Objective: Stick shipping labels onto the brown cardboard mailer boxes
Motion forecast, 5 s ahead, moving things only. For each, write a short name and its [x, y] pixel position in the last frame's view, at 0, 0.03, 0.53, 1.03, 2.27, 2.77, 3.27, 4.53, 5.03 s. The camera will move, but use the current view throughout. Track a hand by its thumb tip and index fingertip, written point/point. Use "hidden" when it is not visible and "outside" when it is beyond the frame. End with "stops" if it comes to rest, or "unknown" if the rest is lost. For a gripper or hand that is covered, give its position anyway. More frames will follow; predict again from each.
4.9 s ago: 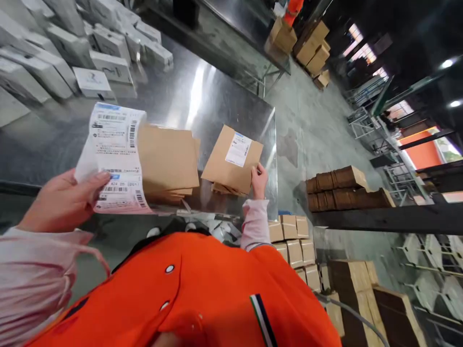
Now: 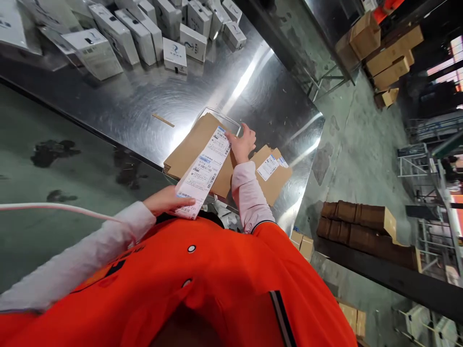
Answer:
strip of white shipping labels: [203, 173] [200, 177] [193, 141] [206, 133] [205, 170] [184, 135] [205, 117] [202, 167] [171, 150]
brown cardboard mailer: [197, 152] [197, 152] [218, 159] hidden [274, 178] [274, 178] [274, 178] hidden hidden
brown cardboard mailer: hidden hidden hidden [229, 165] [229, 165] [229, 165] [256, 157] [271, 175] [271, 175]
left hand: [197, 204]/[195, 200] [191, 209]/[189, 205] [183, 153]/[184, 152] [209, 155]/[204, 150] [196, 195]/[194, 189] [188, 150]/[184, 152] [203, 139]/[202, 138] [199, 186]/[199, 178] [174, 172]/[172, 169]
right hand: [230, 131]/[238, 126] [227, 132]/[235, 126] [205, 172]/[208, 161] unknown

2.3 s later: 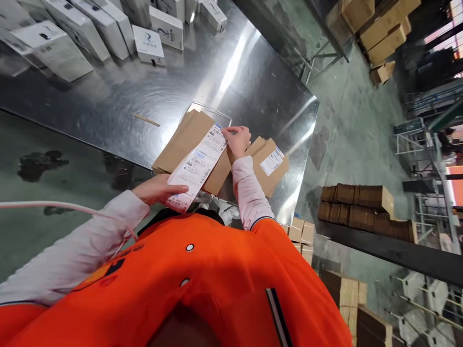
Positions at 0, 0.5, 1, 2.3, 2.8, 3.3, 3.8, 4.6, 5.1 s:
strip of white shipping labels: [197, 169] [169, 135] [188, 113] [194, 166] [157, 152] [187, 118] [197, 177] [194, 168] [154, 181]
brown cardboard mailer: [190, 149] [190, 149] [247, 149] [266, 167] [266, 167] [266, 167] hidden hidden hidden
brown cardboard mailer: hidden hidden [197, 150] [197, 150] [197, 150] [232, 158] [264, 166] stops
left hand: [190, 196]/[188, 190] [175, 150]/[172, 152] [188, 137]/[189, 136] [191, 186]/[191, 178] [163, 175]/[162, 171] [189, 139]/[188, 139] [199, 183]/[190, 174] [195, 186]/[193, 176] [153, 200]/[152, 196]
right hand: [224, 129]/[229, 129] [190, 172]/[186, 164] [262, 170]/[269, 162] [221, 131]/[223, 133] [181, 157]/[186, 144] unknown

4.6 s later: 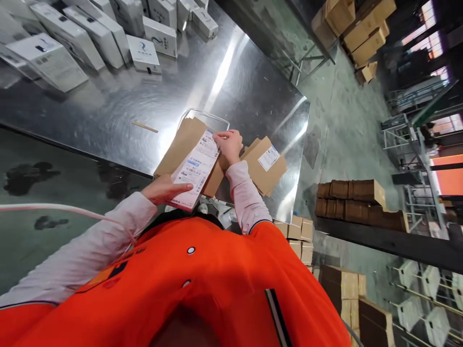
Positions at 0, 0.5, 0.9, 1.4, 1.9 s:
strip of white shipping labels: [195, 172] [158, 187] [168, 175] [185, 154] [192, 180]
brown cardboard mailer: [188, 154] [188, 154] [206, 159] [264, 171] [262, 172]
left hand: [198, 189]/[195, 180] [158, 205]/[156, 201] unknown
right hand: [214, 135]/[216, 136] [191, 147]/[199, 131] [215, 175]/[218, 167] [255, 174]/[260, 170] [190, 174]/[195, 165]

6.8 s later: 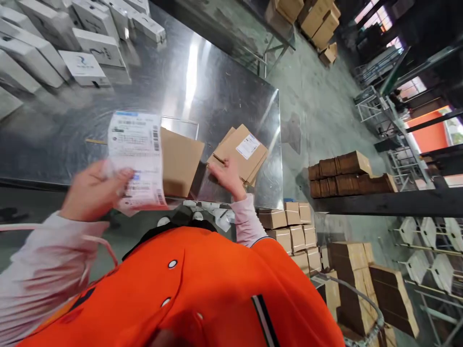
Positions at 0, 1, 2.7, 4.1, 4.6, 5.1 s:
strip of white shipping labels: [136, 161] [160, 181] [153, 162] [148, 212] [141, 164] [156, 165]
brown cardboard mailer: hidden hidden [173, 167] [173, 167] [174, 165] [223, 149]
left hand: [146, 175]/[135, 168] [163, 195]/[163, 190] [149, 171]/[145, 172] [148, 224]/[149, 225] [143, 156]/[140, 157] [159, 181]/[157, 174]
right hand: [209, 166]/[219, 158] [170, 153]/[173, 153] unknown

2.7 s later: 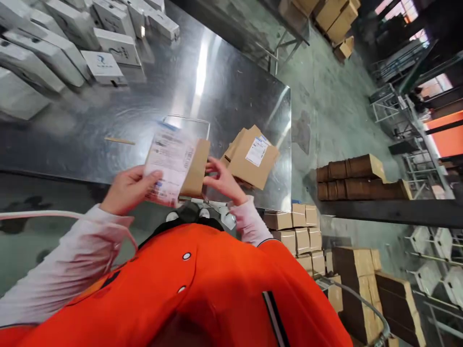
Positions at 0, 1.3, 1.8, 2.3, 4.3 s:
strip of white shipping labels: [169, 164] [162, 212] [156, 164] [173, 168] [173, 187]
brown cardboard mailer: [190, 166] [190, 166] [186, 164] [234, 151] [251, 155]
left hand: [166, 173]/[161, 173] [163, 224]/[162, 223] [159, 157]/[156, 157] [176, 185]/[173, 176] [176, 200]/[175, 196]

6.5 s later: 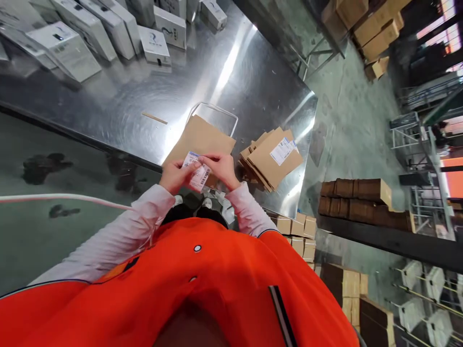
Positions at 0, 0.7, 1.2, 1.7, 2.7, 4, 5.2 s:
strip of white shipping labels: [195, 172] [173, 190] [189, 155] [192, 158] [198, 164] [195, 125] [194, 170]
brown cardboard mailer: [199, 148] [199, 148] [204, 150] [277, 160] [277, 160] hidden hidden
brown cardboard mailer: hidden hidden hidden [216, 158] [216, 158] [278, 148] [281, 162]
left hand: [202, 166]/[197, 167] [172, 201]/[167, 200] [190, 140]/[190, 135] unknown
right hand: [198, 156]/[198, 158] [197, 139]/[204, 127] [213, 166]/[224, 162] [236, 169]/[256, 155] [213, 130]/[215, 130] [283, 161]/[290, 158] [212, 131]/[221, 123]

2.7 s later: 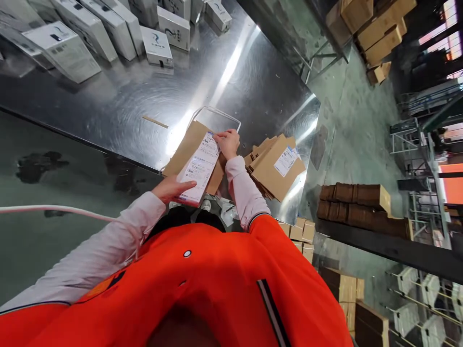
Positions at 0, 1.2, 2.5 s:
strip of white shipping labels: [199, 170] [197, 133] [195, 176]
brown cardboard mailer: [192, 156] [280, 155] [284, 169]
left hand: [202, 185]/[198, 181] [205, 153]/[197, 147] [192, 204]/[186, 199]
right hand: [215, 135]/[217, 135] [286, 169]/[292, 166] [214, 135]/[223, 128]

